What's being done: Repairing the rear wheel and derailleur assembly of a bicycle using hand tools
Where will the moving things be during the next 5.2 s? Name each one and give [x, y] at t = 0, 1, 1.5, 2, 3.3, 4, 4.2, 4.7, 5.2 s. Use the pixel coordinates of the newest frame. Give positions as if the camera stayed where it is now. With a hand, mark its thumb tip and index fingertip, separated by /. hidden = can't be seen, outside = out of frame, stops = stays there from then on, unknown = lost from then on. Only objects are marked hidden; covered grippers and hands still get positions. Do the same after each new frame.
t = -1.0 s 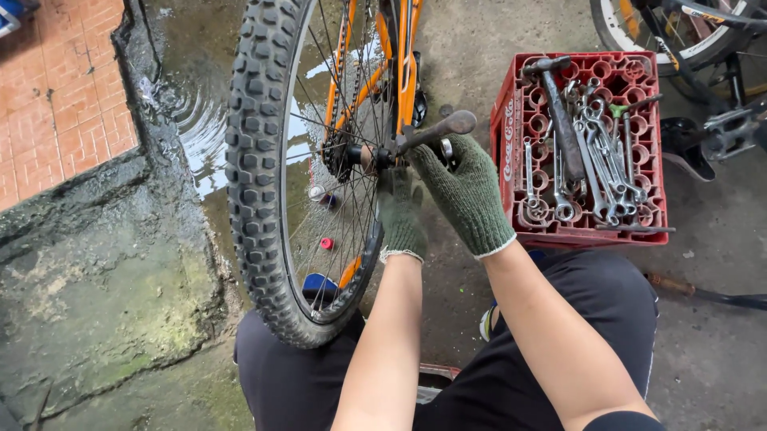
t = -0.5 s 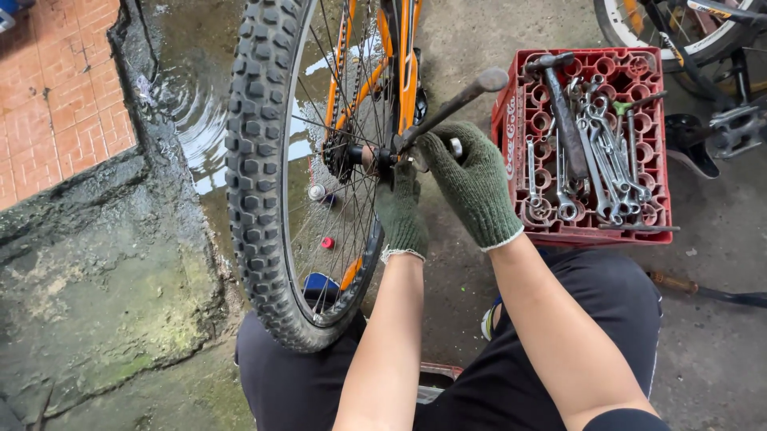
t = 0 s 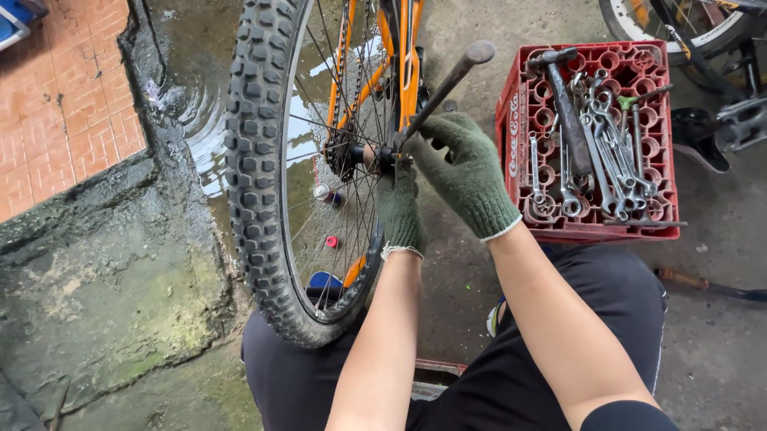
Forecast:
dark metal kickstand with rounded foot: [441, 93] [423, 117] [398, 115] [405, 136] [414, 148] [417, 143] [415, 144] [406, 145] [402, 150]
small silver wrench: [447, 150] [438, 165] [447, 212] hidden hidden hidden hidden [486, 171] hidden
left hand: [416, 164]/[414, 162] [417, 147]/[417, 122] [401, 150]/[408, 130] [413, 164]/[407, 130] [419, 163]/[424, 138] [415, 168]/[420, 141] [415, 166]/[418, 140] [408, 162]/[408, 142] [412, 171]/[410, 146]
right hand: [411, 133]/[411, 117] [409, 156]/[413, 125] [449, 159]/[443, 138] [421, 168]/[423, 137] [447, 197]/[451, 169] [502, 240]/[491, 203] [592, 209]/[607, 139] [476, 198]/[483, 167] [412, 195]/[417, 170]

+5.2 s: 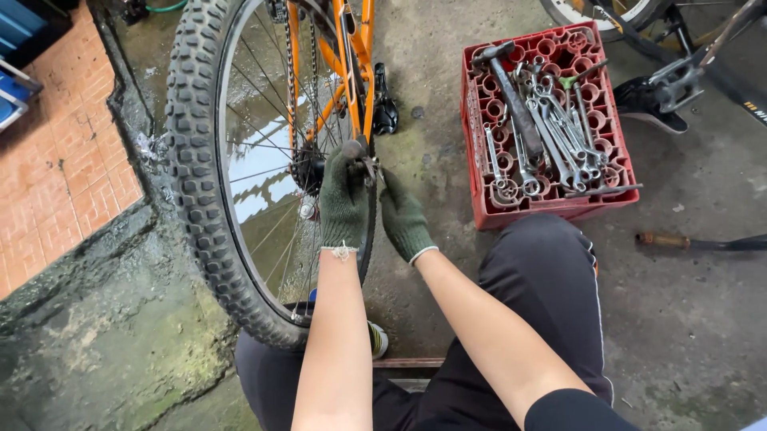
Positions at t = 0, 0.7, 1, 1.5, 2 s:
right hand: [382, 195]/[383, 171] [379, 187]/[376, 167] [373, 192]/[375, 180] [368, 178]/[364, 178] [371, 176]/[373, 168]

